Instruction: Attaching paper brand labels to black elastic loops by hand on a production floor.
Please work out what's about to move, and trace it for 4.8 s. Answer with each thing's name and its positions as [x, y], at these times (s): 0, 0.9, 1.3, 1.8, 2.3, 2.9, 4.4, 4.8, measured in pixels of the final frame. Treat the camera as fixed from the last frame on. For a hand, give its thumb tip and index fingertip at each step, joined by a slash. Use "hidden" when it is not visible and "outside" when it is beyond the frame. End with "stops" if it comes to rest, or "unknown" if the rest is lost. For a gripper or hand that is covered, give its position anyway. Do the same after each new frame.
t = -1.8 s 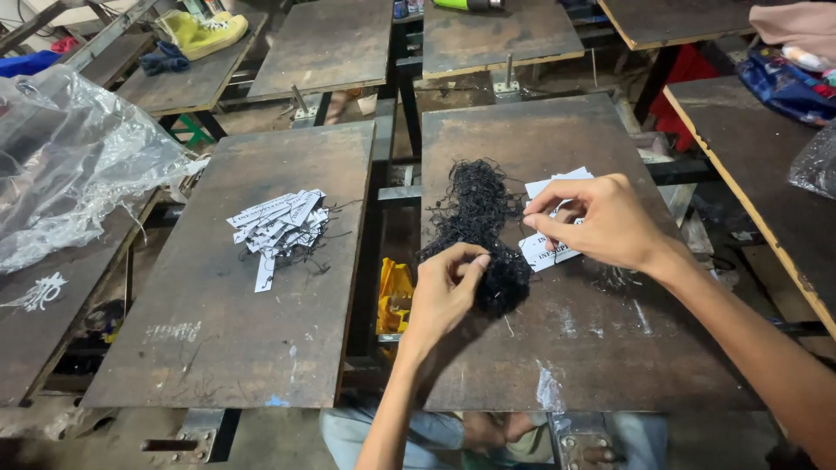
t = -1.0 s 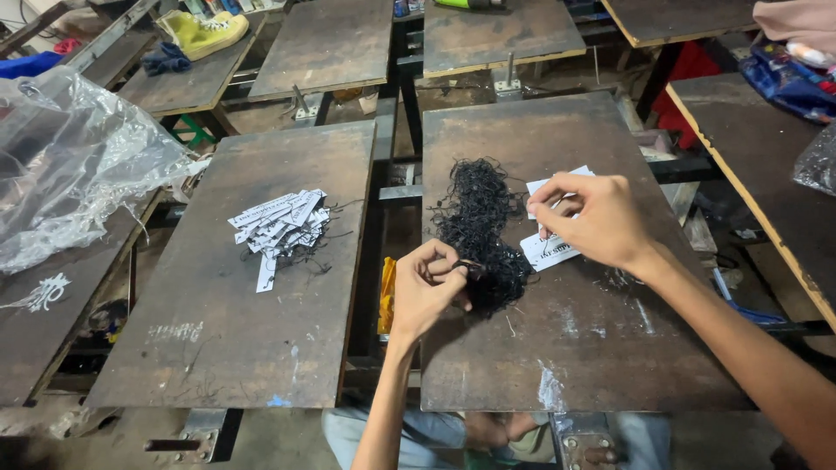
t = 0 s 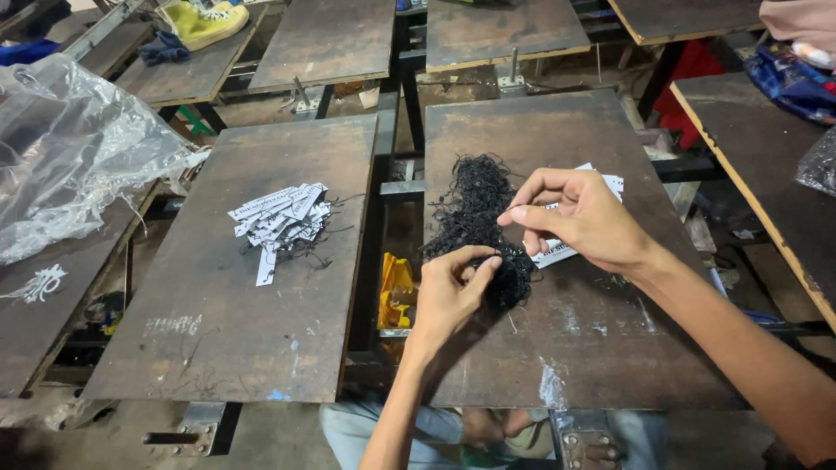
black elastic loop: hidden hidden hidden hidden hidden hidden [525, 229] [505, 232]
left hand: [492, 261]/[497, 253] [484, 274]/[482, 270] [502, 266]/[500, 244] [483, 262]/[488, 244] [459, 251]/[465, 245] [500, 262]/[488, 231] [510, 264]/[509, 248] [491, 250]/[496, 250]
right hand: [514, 213]/[513, 212] [525, 192]/[526, 189] [510, 202]/[509, 199] [529, 193]/[517, 192] [514, 230]/[495, 233] [527, 190]/[511, 192] [557, 171]/[543, 162] [524, 206]/[510, 203]

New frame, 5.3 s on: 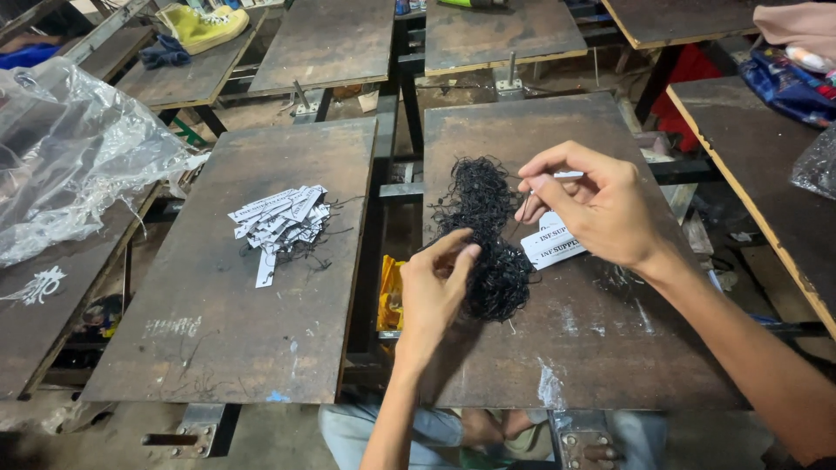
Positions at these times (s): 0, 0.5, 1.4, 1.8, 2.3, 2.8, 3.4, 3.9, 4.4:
white paper brand label: hidden hidden hidden hidden hidden [559, 237] [548, 236] [537, 233] [534, 230]
black elastic loop: [519, 209] [509, 237] [518, 236] [523, 239] [511, 227] [497, 228] [504, 237] [500, 244] [501, 234]
left hand: [476, 246]/[473, 229] [521, 248]/[515, 208] [522, 244]/[526, 217] [526, 246]/[525, 218] [512, 234]/[513, 222] [498, 229]/[497, 221] [500, 241]/[503, 231] [501, 242]/[507, 228] [500, 234]/[507, 231]
right hand: [537, 179]/[525, 174] [519, 230]/[510, 190] [528, 232]/[521, 198] [535, 237]/[528, 205] [551, 227]/[541, 213] [561, 243]/[560, 233] [537, 244]/[534, 222] [520, 238]/[518, 223] [514, 233]/[503, 227]

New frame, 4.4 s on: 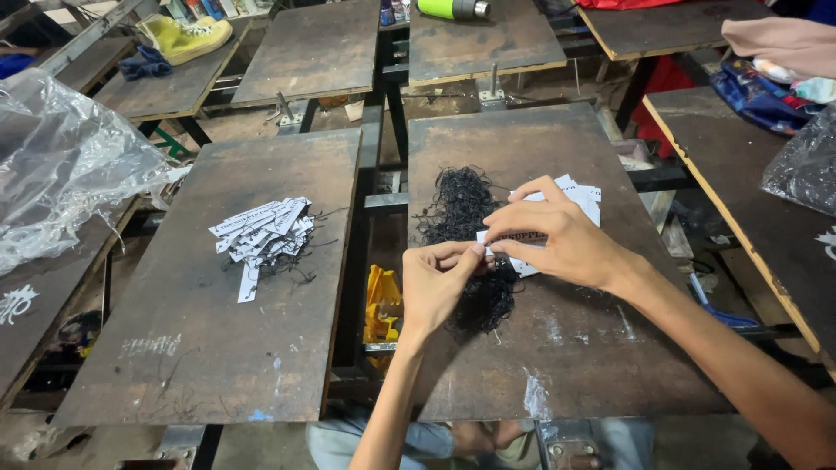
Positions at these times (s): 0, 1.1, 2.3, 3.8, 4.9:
white paper brand label: [517, 240] [510, 239] [496, 247] [448, 222] [239, 223]
black elastic loop: [485, 245] [516, 181] [512, 191] [432, 222] hidden
left hand: [484, 245]/[491, 241] [468, 242]/[477, 243] [457, 246]/[465, 258] [409, 228]/[426, 232] [208, 243]/[213, 253]
right hand: [497, 244]/[486, 238] [564, 128]/[564, 127] [557, 156]/[556, 149] [484, 255]/[484, 248] [530, 230]/[526, 223]

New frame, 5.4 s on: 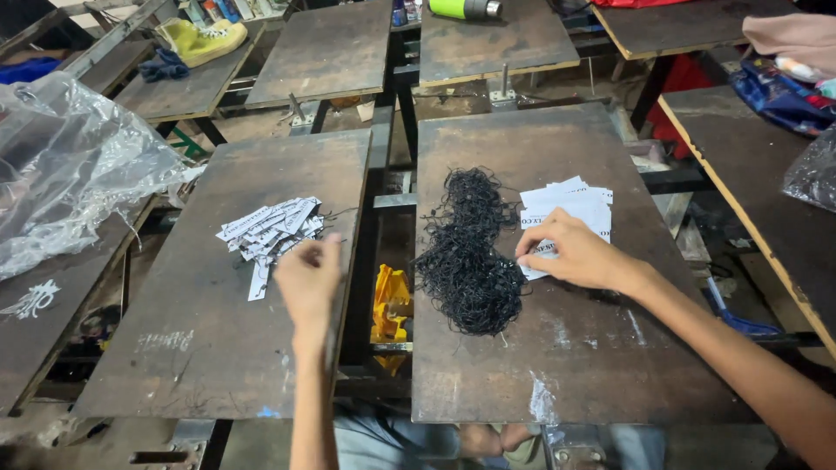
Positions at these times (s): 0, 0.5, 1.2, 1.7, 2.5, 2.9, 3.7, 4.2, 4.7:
black elastic loop: hidden hidden [512, 233] [518, 234] [490, 268] [496, 276] [479, 241] [507, 251] [501, 250]
left hand: [339, 238]/[339, 254] [434, 261]/[433, 280] [462, 252]/[463, 269] [506, 215]/[514, 215] [467, 262]/[471, 265] [471, 287]/[475, 293] [439, 237]/[435, 228] [522, 263]/[513, 233] [497, 252]/[503, 243]
right hand: [524, 261]/[521, 261] [516, 258]/[515, 265] [516, 225]/[525, 224] [531, 247]/[536, 248] [506, 272]/[501, 273] [509, 273]/[496, 270] [523, 252]/[516, 243] [507, 253]/[500, 227] [533, 244]/[531, 229]

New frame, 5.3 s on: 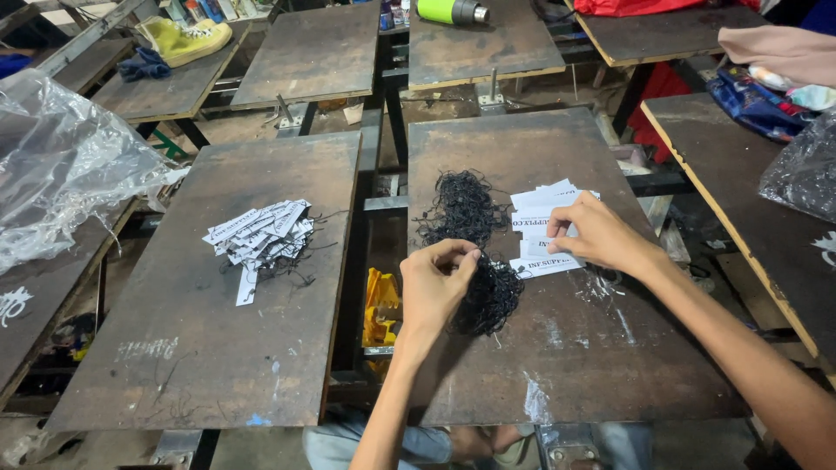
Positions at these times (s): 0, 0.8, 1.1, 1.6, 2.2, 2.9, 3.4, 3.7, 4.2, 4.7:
white paper brand label: [549, 247] [522, 259] [519, 260] [515, 260] [506, 255] [509, 255] [501, 257] [507, 254] [463, 214] [488, 245]
black elastic loop: [478, 253] [486, 260] [485, 258] [485, 254] [476, 248] [506, 179] [506, 185] [509, 185] [431, 225] [454, 237]
left hand: [477, 256]/[480, 253] [486, 260]/[494, 254] [484, 261]/[493, 251] [484, 260]/[492, 251] [473, 260]/[483, 255] [474, 260]/[482, 265] [467, 259]/[459, 296] [469, 258]/[475, 283] [427, 230]/[445, 246] [449, 241]/[462, 260]
right hand: [556, 251]/[558, 245] [503, 254]/[508, 246] [502, 254]/[506, 249] [503, 250]/[501, 248] [482, 243]/[480, 246] [545, 106]/[547, 104] [546, 122]/[549, 123] [551, 122]/[553, 124] [532, 259]/[527, 256] [518, 208]/[516, 201]

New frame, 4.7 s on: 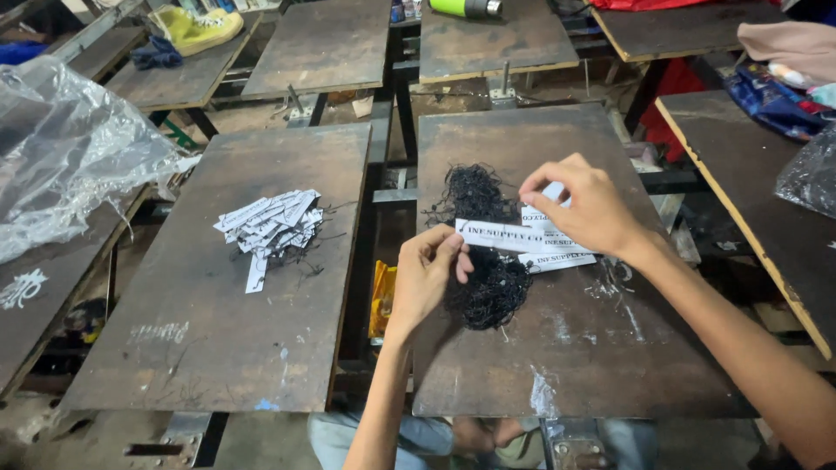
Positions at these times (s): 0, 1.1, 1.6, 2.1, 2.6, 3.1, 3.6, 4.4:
white paper brand label: [499, 236] [248, 220] stops
black elastic loop: hidden hidden hidden [517, 234] [530, 238] [479, 261] [455, 251] [466, 247]
left hand: [459, 233]/[471, 252] [226, 234]/[241, 257] [330, 222]/[345, 256] [504, 225]/[535, 252] [513, 251]/[520, 235] [479, 252]/[490, 255] [439, 248]/[452, 251] [432, 252]/[443, 253]
right hand: [529, 201]/[527, 194] [578, 231]/[572, 229] [534, 268]/[532, 269] [527, 237]/[531, 233] [551, 241]/[556, 240] [480, 274]/[474, 263] [491, 274]/[480, 254] [500, 250]/[493, 237]

